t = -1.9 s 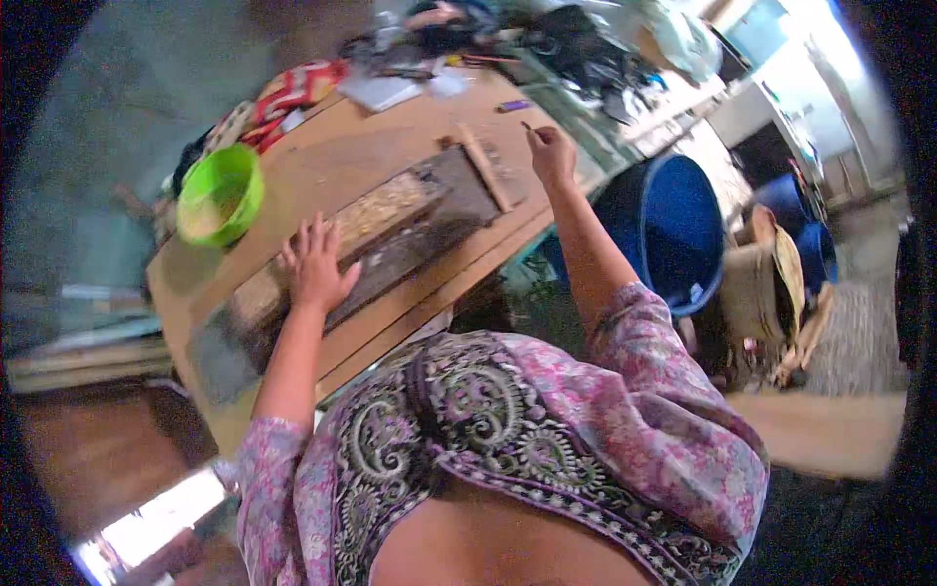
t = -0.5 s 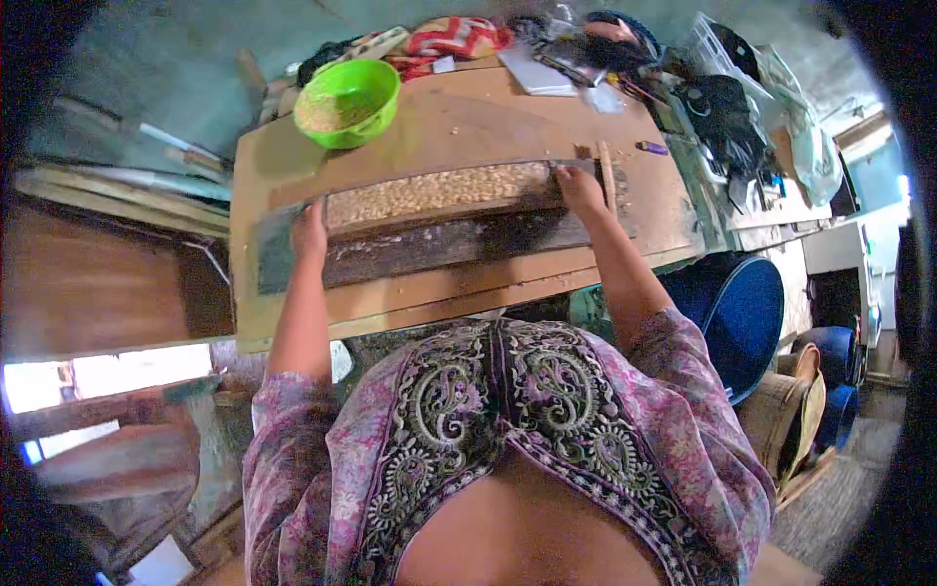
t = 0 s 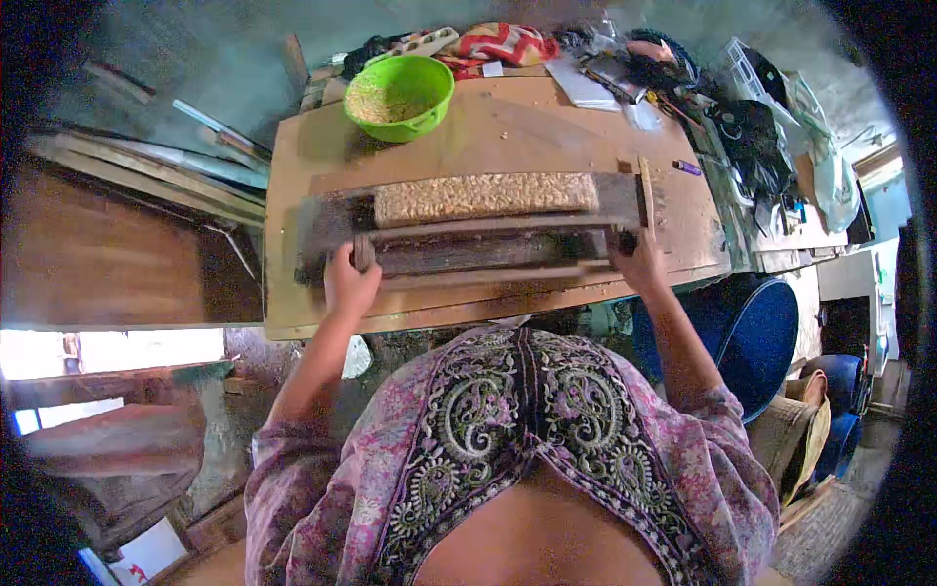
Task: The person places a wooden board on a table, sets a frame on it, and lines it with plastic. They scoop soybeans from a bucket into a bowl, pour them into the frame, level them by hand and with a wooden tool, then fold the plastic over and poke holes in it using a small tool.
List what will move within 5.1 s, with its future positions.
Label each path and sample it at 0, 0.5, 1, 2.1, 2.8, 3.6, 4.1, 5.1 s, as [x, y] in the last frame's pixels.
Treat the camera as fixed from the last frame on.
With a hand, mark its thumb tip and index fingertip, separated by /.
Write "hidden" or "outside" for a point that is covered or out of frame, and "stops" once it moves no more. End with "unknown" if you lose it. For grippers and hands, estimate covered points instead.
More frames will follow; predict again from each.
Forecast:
clear plastic sheet: [583, 84] [583, 84] [583, 84] [581, 89] [580, 61] [497, 112] [497, 184] [499, 228]
left hand: [373, 260]/[355, 246] [374, 242]/[356, 231] [379, 272]/[355, 218] [379, 191]/[356, 167] [529, 38]/[531, 33] [344, 86]/[347, 79] [338, 145]/[343, 135] [390, 203]/[370, 187]
right hand: [610, 239]/[626, 235] [606, 239]/[622, 222] [604, 250]/[623, 212] [556, 109]/[560, 105] [636, 46]/[624, 26] [648, 90]/[644, 83] [674, 149]/[672, 145] [599, 174]/[599, 161]

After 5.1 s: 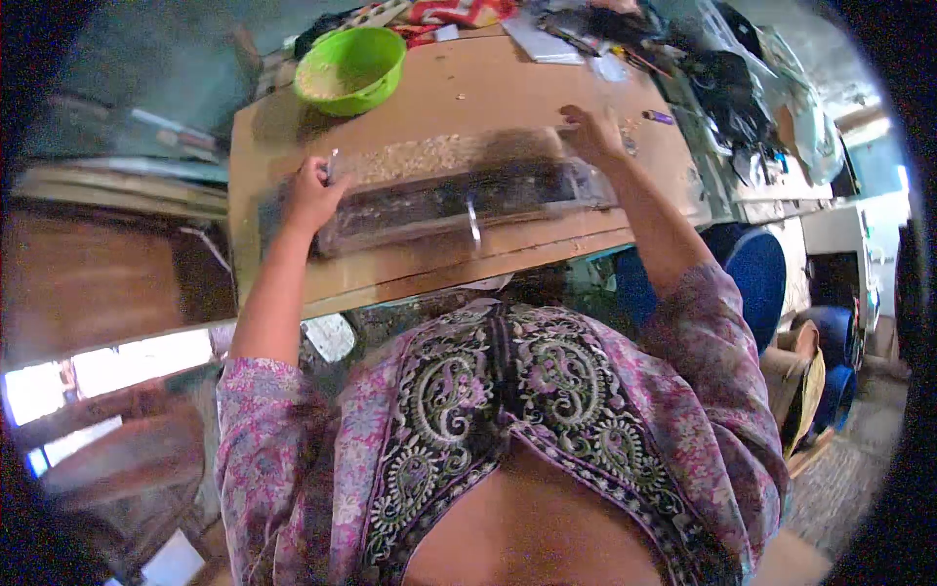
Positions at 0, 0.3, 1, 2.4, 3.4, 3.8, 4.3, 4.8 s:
wooden leveling tool: [616, 152] [616, 152] [616, 152] [616, 152] [616, 138] [623, 139] [560, 165] [450, 160]
left hand: [345, 177]/[324, 164] [326, 214]/[304, 191] [326, 211]/[307, 195] [344, 249]/[345, 218] [401, 240]/[387, 216] [475, 212]/[474, 167] [372, 221]/[354, 176] [340, 223]/[314, 180]
right hand: [562, 126]/[561, 112] [606, 148]/[602, 137] [587, 169]/[583, 165] [580, 196]/[578, 191] [617, 156]/[618, 150] [619, 173]/[622, 160] [568, 207]/[570, 189] [445, 100]/[466, 76]

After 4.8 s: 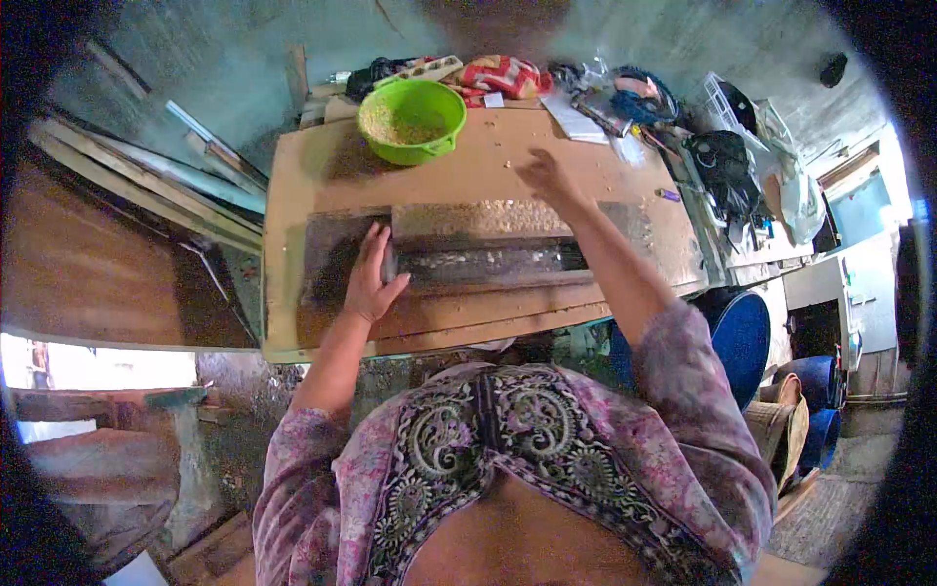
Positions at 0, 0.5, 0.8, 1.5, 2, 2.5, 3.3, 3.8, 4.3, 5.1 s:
green plastic bowl: [411, 120] [420, 119] [472, 91] [662, 376] [676, 431] [677, 390] hidden hidden hidden [609, 310]
wooden leveling tool: [514, 218] [404, 203] stops
large blue plastic barrel: [728, 334] [728, 334] [728, 334] [728, 334] [696, 365] [685, 358] [694, 329] [681, 332] [669, 338] [652, 353]
left hand: [407, 267]/[385, 220] [399, 279]/[380, 223] [363, 257]/[349, 213] [603, 366]/[605, 367] [653, 342]/[646, 305] [677, 281]/[685, 264] [674, 278]/[678, 268] stops
right hand: [513, 168]/[528, 148] [449, 126]/[447, 130] [501, 132]/[492, 129] [676, 410]/[675, 387] [678, 439]/[681, 454] [670, 390]/[690, 412] unknown

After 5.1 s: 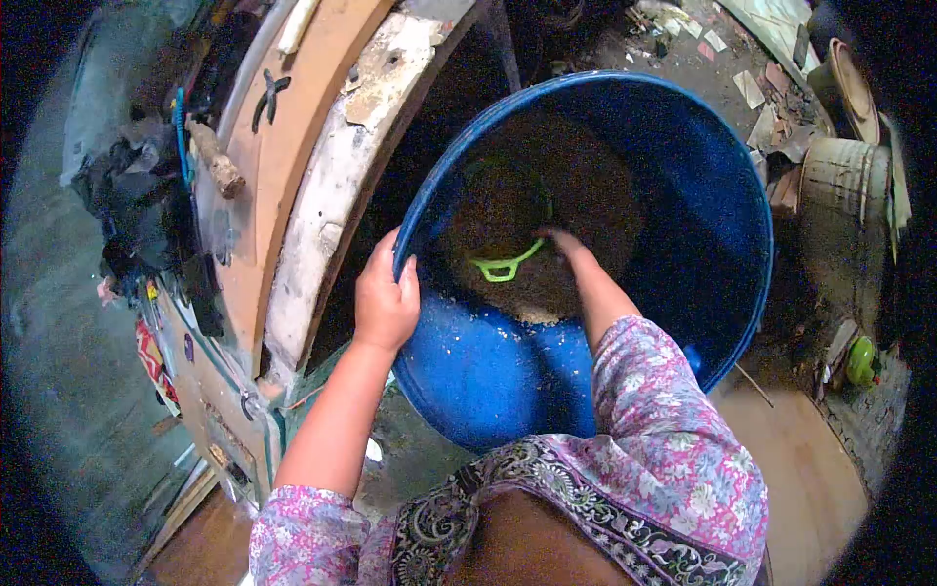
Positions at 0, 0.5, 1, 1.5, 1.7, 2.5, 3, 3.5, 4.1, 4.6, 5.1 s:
green plastic bowl: [498, 217] [614, 309] [580, 567] [577, 491] [561, 510] outside [363, 578] [295, 553] [274, 557] [281, 537] [275, 547]
large blue plastic barrel: [580, 259] [712, 125] stops
left hand: [406, 258]/[399, 228] [488, 355]/[452, 300] [469, 522]/[468, 491] [486, 520]/[493, 485] [482, 509]/[477, 466] outside [380, 585]/[350, 539] [318, 570]/[295, 517] [282, 576]/[260, 529] [278, 548]/[279, 511] [268, 555]/[262, 513]
right hand: [538, 227]/[540, 228] [633, 379]/[676, 322] outside/[696, 575] [723, 470]/[693, 418] [708, 541]/[666, 486] outside outside/[279, 537] outside/[222, 493] outside/[234, 502] [268, 561]/[243, 484] [265, 563]/[236, 501]

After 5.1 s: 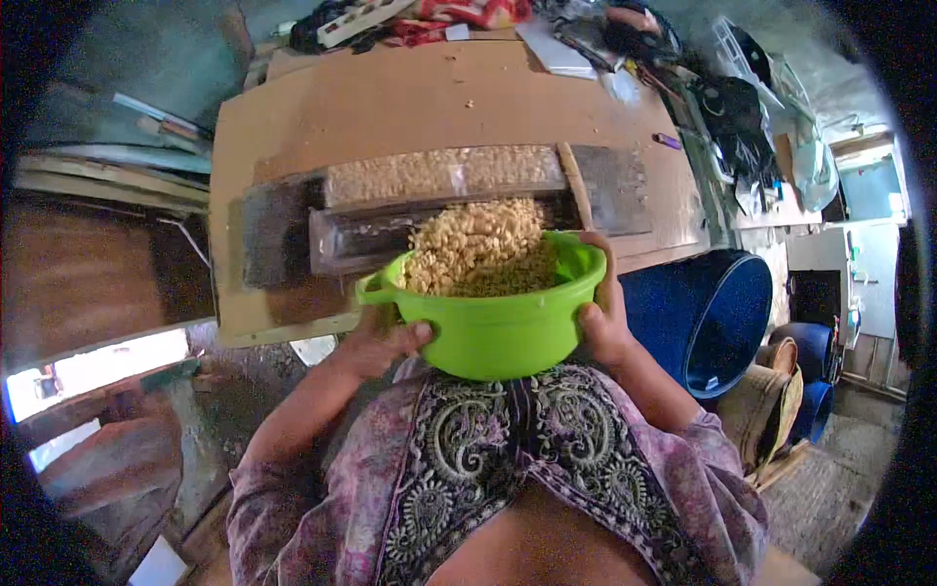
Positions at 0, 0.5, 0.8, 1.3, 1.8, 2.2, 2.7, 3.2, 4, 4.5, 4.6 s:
green plastic bowl: [493, 303] [358, 325] [329, 324] [364, 319] [464, 301] [490, 297] [451, 279] [316, 251] [231, 255] [193, 285] [184, 295]
left hand: [432, 309]/[433, 256] [303, 348]/[317, 294] [269, 338]/[291, 288] [311, 343]/[323, 288] [409, 316]/[414, 290] [436, 307]/[439, 274] [331, 269]/[363, 267] [266, 306]/[261, 249] [205, 291]/[202, 270] [184, 325]/[167, 312] [176, 335]/[157, 324]
right hand: [575, 301]/[584, 225] [431, 320]/[456, 236] [394, 323]/[428, 226] [445, 321]/[468, 235] [557, 302]/[570, 237] [581, 303]/[593, 237] [561, 355]/[594, 233] [349, 202]/[341, 189] [222, 201]/[208, 226] [264, 151]/[248, 181] [291, 160]/[281, 182]

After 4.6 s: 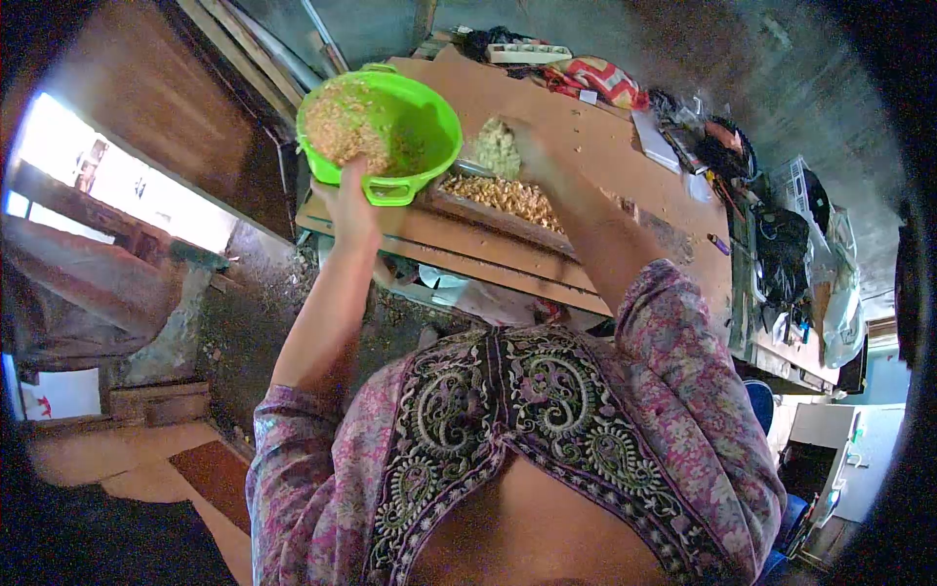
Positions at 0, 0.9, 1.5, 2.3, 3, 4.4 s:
left hand: [355, 153]/[323, 144] [327, 158]/[336, 142] [332, 161]/[345, 151] [340, 162]/[353, 151] [347, 163]/[354, 158] [347, 158]/[361, 151]
right hand: [499, 115]/[486, 124] [504, 182]/[507, 169] [454, 167]/[450, 162] [455, 176]/[457, 169] [486, 207]/[482, 194] [541, 201]/[529, 196]

